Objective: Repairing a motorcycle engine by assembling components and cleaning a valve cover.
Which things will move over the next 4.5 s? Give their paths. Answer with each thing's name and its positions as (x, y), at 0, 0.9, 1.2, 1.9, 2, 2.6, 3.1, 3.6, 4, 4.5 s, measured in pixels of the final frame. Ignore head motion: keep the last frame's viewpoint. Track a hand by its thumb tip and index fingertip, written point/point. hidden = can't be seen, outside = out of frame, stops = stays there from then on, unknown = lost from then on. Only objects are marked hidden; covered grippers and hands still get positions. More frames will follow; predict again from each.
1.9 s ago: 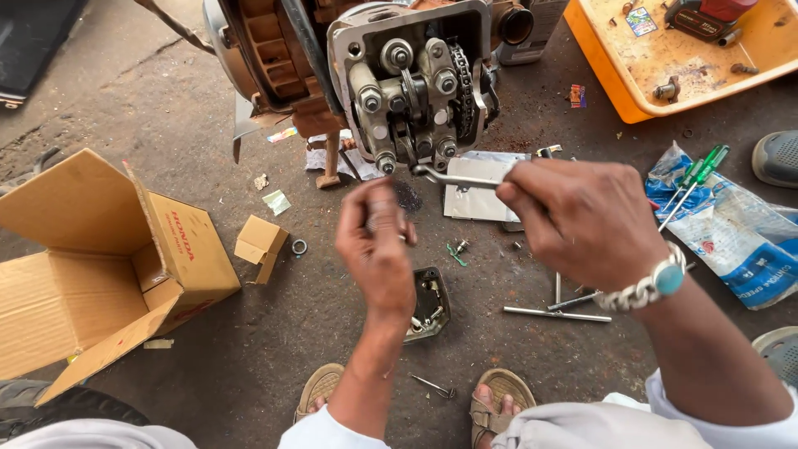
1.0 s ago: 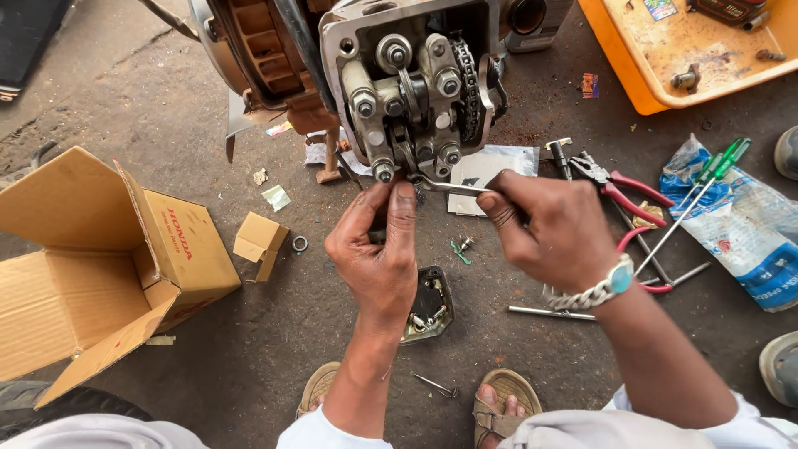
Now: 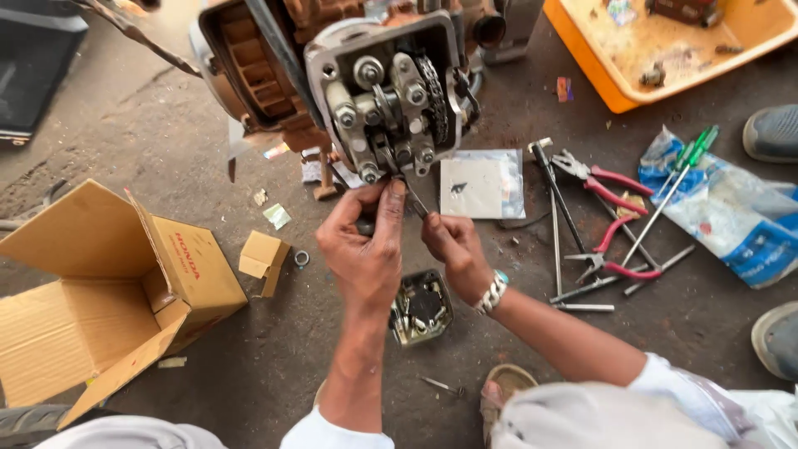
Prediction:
steel ring spanner: (419, 206) (440, 299) (454, 266) (449, 186) (452, 183) (459, 182) (458, 186) (461, 194) (493, 125) (474, 82)
left hand: (395, 188)/(395, 186) (395, 187)/(388, 177) (391, 190)/(386, 186) (394, 192)/(395, 184) (395, 188)/(387, 177) (390, 189)/(384, 184) (396, 195)/(386, 190) (407, 190)/(405, 193) (302, 133)/(313, 109) (368, 96)/(364, 88)
right hand: (434, 214)/(437, 250) (447, 309)/(451, 332) (468, 277)/(465, 298) (465, 193)/(481, 197) (465, 185)/(484, 191) (459, 176)/(512, 188) (465, 171)/(515, 198) (470, 188)/(502, 221) (511, 142)/(575, 167) (493, 107)/(538, 94)

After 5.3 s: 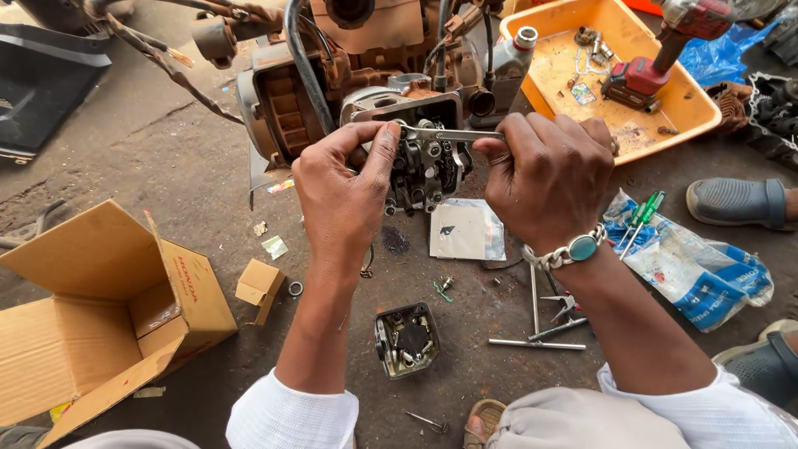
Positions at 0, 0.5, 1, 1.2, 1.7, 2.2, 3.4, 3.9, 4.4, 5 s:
steel ring spanner: (459, 133) (458, 137) (457, 271) (457, 299) (434, 330) (440, 334) (433, 338) (433, 336) (437, 334) (433, 329)
small metal tappet adjusting tool: hidden hidden hidden hidden hidden hidden (388, 242) (387, 242) (341, 167) hidden
left hand: (391, 125)/(390, 124) (391, 125)/(389, 121) (392, 123)/(388, 117) (402, 123)/(399, 119) (401, 123)/(398, 115) (401, 215)/(390, 217) (410, 208)/(404, 204) (411, 211)/(403, 204) (365, 112)/(364, 101) (407, 108)/(396, 108)
right hand: (480, 131)/(512, 152) (482, 133)/(508, 151) (505, 254)/(499, 267) (470, 313)/(468, 330) (443, 335)/(449, 353) (443, 336)/(446, 352) (442, 343)/(446, 364) (444, 342)/(449, 360) (447, 341)/(451, 360) (446, 335)/(449, 354)

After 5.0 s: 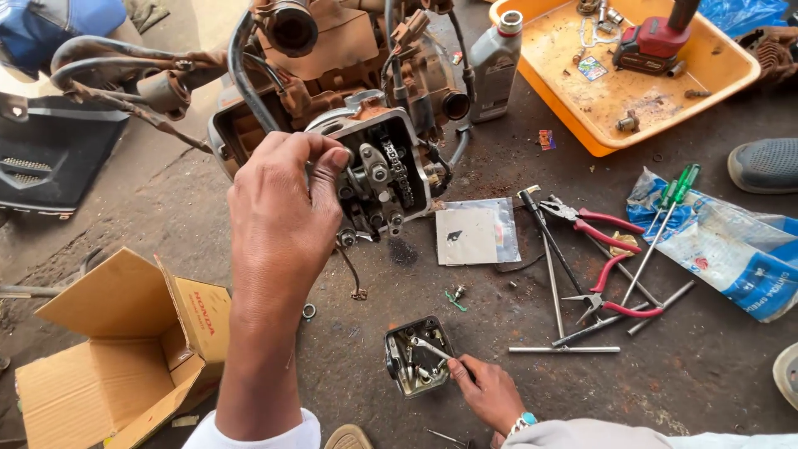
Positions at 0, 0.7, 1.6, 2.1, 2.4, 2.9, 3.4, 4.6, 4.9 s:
steel ring spanner: (440, 353) (448, 349) (463, 326) (438, 305) (465, 307) (456, 331) stops
small metal tappet adjusting tool: hidden hidden hidden (516, 314) (460, 330) (383, 353) (319, 372) stops
short bolt with collar: (459, 292) (459, 292) (459, 292) (459, 292) (460, 293) (461, 294) (466, 288) (444, 263) (444, 263)
left hand: (341, 150)/(333, 151) (345, 153)/(333, 154) (341, 151)/(335, 153) (529, 308)/(521, 299) (459, 271)/(451, 270) (325, 401)/(327, 387) (326, 378)/(321, 369) stops
right hand: (452, 360)/(460, 379) (455, 355)/(466, 376) (483, 350)/(493, 338) (496, 327)/(498, 305) (496, 319)/(499, 306) (465, 302)/(458, 287) (461, 299)/(466, 284) (433, 362)/(424, 354) (418, 374)/(412, 365)

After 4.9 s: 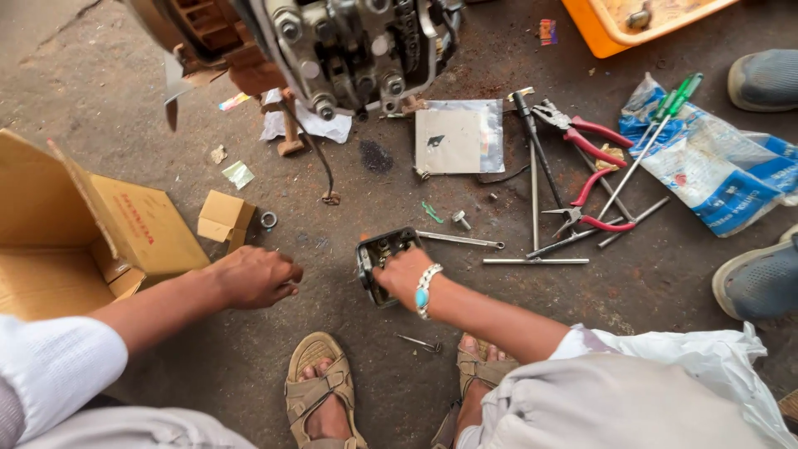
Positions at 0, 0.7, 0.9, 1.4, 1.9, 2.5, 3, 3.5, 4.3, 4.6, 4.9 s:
small metal tappet adjusting tool: (293, 283) (373, 277) (346, 257) (324, 256) (320, 263) (321, 267) (322, 267) (322, 270) (326, 261) stops
left hand: (295, 292)/(292, 281) (376, 278)/(377, 286) (344, 251)/(348, 261) (322, 245)/(319, 261) (318, 253)/(314, 265) (320, 258)/(312, 270) (322, 258)/(313, 271) (322, 263)/(313, 272) (328, 251)/(317, 264) stops
right hand: (394, 283)/(387, 274) (377, 284)/(376, 255) (425, 250)/(426, 242) (391, 282)/(386, 272) (410, 235)/(417, 227) (402, 286)/(405, 287) (416, 236)/(421, 225) (415, 270)/(415, 253) (479, 197)/(477, 192) (488, 189)/(490, 185) (483, 192)/(488, 189)

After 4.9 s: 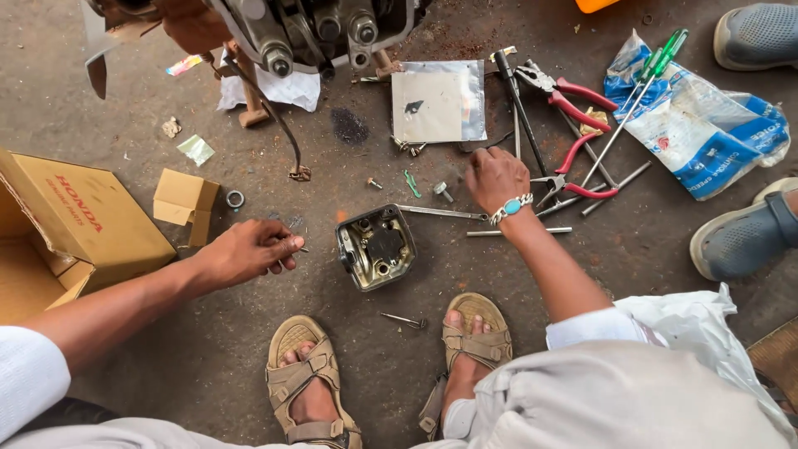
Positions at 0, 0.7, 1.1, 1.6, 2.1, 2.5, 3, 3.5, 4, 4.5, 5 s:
metal valve cover: (375, 247) (373, 249) (362, 249) (362, 273) stops
clear plastic packet with card: (438, 102) (438, 102) (438, 102) (438, 102) (438, 102) (438, 102) (438, 102) (438, 102) (438, 92) outside (510, 66)
bubble wrap piece: hidden hidden hidden hidden hidden hidden hidden hidden hidden (440, 53) (422, 66)
small metal tappet adjusting tool: (302, 249) (300, 250) (300, 237) (302, 227) (329, 224) (343, 219) (351, 206) (352, 204) (335, 202) (322, 210) (277, 245)
left hand: (302, 241)/(292, 252) (297, 241)/(290, 252) (301, 229)/(292, 239) (301, 216)/(291, 227) (326, 217)/(317, 223) (341, 211)/(333, 218) (345, 207)/(340, 210) (349, 199)/(343, 212) (334, 201)/(327, 216) (317, 210)/(312, 225) (271, 246)/(267, 258)
right hand: (470, 169)/(475, 166) (411, 241)/(417, 226) (408, 251)/(414, 225) (444, 238)/(446, 227) (496, 230)/(500, 218) (505, 217)/(509, 206) (517, 181)/(521, 170) (467, 155)/(469, 130) (476, 87)/(479, 89) (581, 31)/(586, 4) (400, 119)/(404, 96)

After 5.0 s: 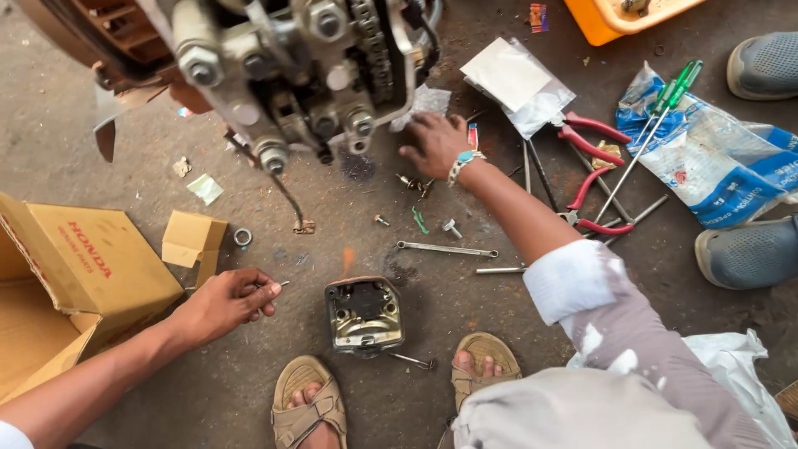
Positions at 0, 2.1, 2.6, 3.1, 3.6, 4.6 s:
steel ring spanner: (446, 249) (410, 256) (415, 257) (419, 258) (423, 260) hidden
metal valve cover: (364, 316) (364, 316) (364, 316) (364, 316) (364, 316) (445, 277)
bubble wrap piece: (423, 109) (397, 174) stops
right hand: (404, 155)/(408, 132) (412, 278)/(399, 259) (410, 258)/(376, 224) (413, 251)/(373, 224) (444, 266)/(431, 256) (409, 311)/(361, 288)

